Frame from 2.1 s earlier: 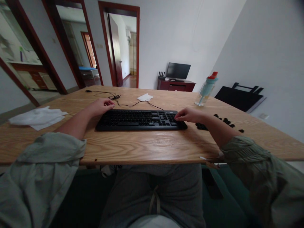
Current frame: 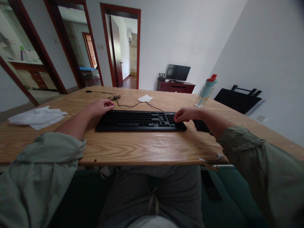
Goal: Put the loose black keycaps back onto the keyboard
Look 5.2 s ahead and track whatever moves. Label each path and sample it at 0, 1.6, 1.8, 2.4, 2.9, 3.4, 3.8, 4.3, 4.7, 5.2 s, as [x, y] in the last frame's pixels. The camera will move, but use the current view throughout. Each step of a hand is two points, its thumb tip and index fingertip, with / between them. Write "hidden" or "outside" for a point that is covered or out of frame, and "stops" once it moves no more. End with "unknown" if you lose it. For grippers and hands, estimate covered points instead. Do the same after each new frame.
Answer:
black keycap: [241, 141] [241, 141] [241, 141] [241, 141] [239, 139] [206, 139] [201, 135] [203, 145] [238, 141] hidden
left hand: [115, 107]/[114, 107] outside/[118, 226] [127, 203]/[123, 180] [123, 195]/[126, 183] stops
right hand: [176, 123]/[175, 123] [212, 210]/[201, 192] [188, 180]/[201, 167] [208, 188]/[201, 180] [237, 140]/[236, 139] [209, 139]/[208, 139] [204, 135]/[198, 132] [203, 146]/[200, 146] [237, 138]/[235, 137] unknown

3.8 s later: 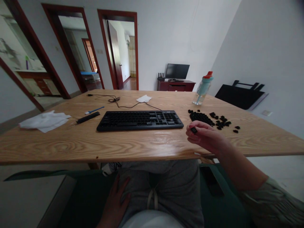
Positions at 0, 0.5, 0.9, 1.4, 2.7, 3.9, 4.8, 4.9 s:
black keycap: [194, 130] [199, 140] [236, 135] hidden [236, 136] stops
right hand: [196, 129]/[191, 128] [198, 141]/[197, 142] [234, 133]/[233, 132] unknown

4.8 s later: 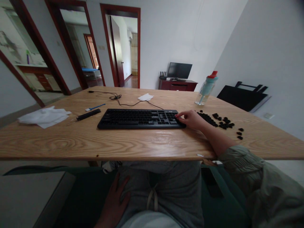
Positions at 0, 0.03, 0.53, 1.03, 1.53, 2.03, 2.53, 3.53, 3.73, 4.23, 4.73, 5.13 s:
black keycap: hidden hidden hidden hidden hidden hidden [224, 126] [175, 111] [175, 107] [172, 110] [170, 119] [170, 119]
left hand: [126, 192]/[128, 178] [126, 191]/[128, 178] [126, 191]/[127, 178] [126, 191]/[127, 177] [126, 191]/[127, 177] [126, 190]/[127, 177] [126, 190]/[128, 177] [161, 124]/[164, 116] [175, 114]/[174, 106] [173, 113]/[173, 110] [170, 120]/[169, 120] [169, 120]/[170, 120]
right hand: [178, 119]/[176, 118] [178, 119]/[176, 119] [180, 121]/[174, 119] [180, 120]/[174, 118] [181, 123]/[173, 121] [189, 119]/[182, 114] [217, 120]/[221, 121] [177, 111]/[174, 109] [178, 108]/[176, 106] [176, 110]/[176, 108] [173, 119]/[171, 119] [174, 120]/[171, 121]

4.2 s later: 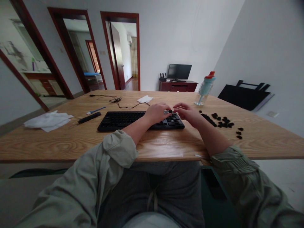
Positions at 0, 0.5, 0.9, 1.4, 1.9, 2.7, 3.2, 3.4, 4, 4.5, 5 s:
black keycap: [170, 111] [169, 120] [169, 120] [169, 120] [169, 120] [169, 120] [168, 122] hidden hidden hidden hidden
left hand: [171, 114]/[171, 112] [169, 121]/[168, 121] [167, 121]/[169, 122] [169, 122]/[170, 121] [168, 122]/[171, 121] [167, 122]/[170, 122] [165, 123]/[169, 123] [160, 122]/[165, 119] [166, 131]/[168, 128] [127, 203]/[126, 185] [123, 196]/[125, 184]
right hand: [174, 111]/[174, 109] [172, 120]/[170, 120] [172, 121]/[170, 122] [176, 121]/[170, 121] [178, 117]/[173, 116] [178, 116]/[174, 116] [178, 116]/[174, 116] [178, 115]/[174, 115] [179, 114]/[175, 113] [193, 191]/[188, 180] [179, 186]/[174, 175]

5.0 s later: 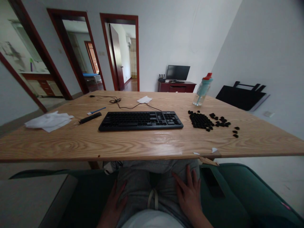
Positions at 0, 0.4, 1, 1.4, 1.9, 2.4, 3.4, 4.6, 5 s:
black keycap: [237, 128] [237, 128] [208, 125] [189, 123] [171, 138] [170, 143] [171, 139] [170, 139] [167, 137]
left hand: [124, 195]/[125, 183] [124, 207]/[129, 193] [125, 205]/[129, 194] [127, 205]/[136, 187] [125, 203]/[134, 187] stops
right hand: [178, 184]/[173, 174] [238, 169]/[228, 162] unknown

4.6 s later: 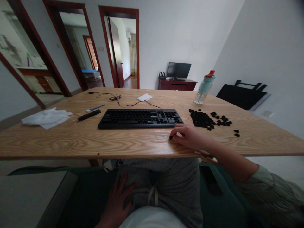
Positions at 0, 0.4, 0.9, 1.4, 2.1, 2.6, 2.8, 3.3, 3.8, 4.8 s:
black keycap: [171, 137] [168, 136] [167, 136] [175, 114] [172, 116] [171, 117] [171, 117] [171, 118] hidden hidden
right hand: [174, 137]/[170, 138] [168, 138]/[163, 135] [170, 138]/[165, 137] [176, 114]/[174, 114] [173, 117]/[171, 117] [174, 120]/[170, 118] [173, 120]/[170, 117] [172, 120]/[169, 119] [176, 120]/[172, 116] [189, 113]/[187, 110]

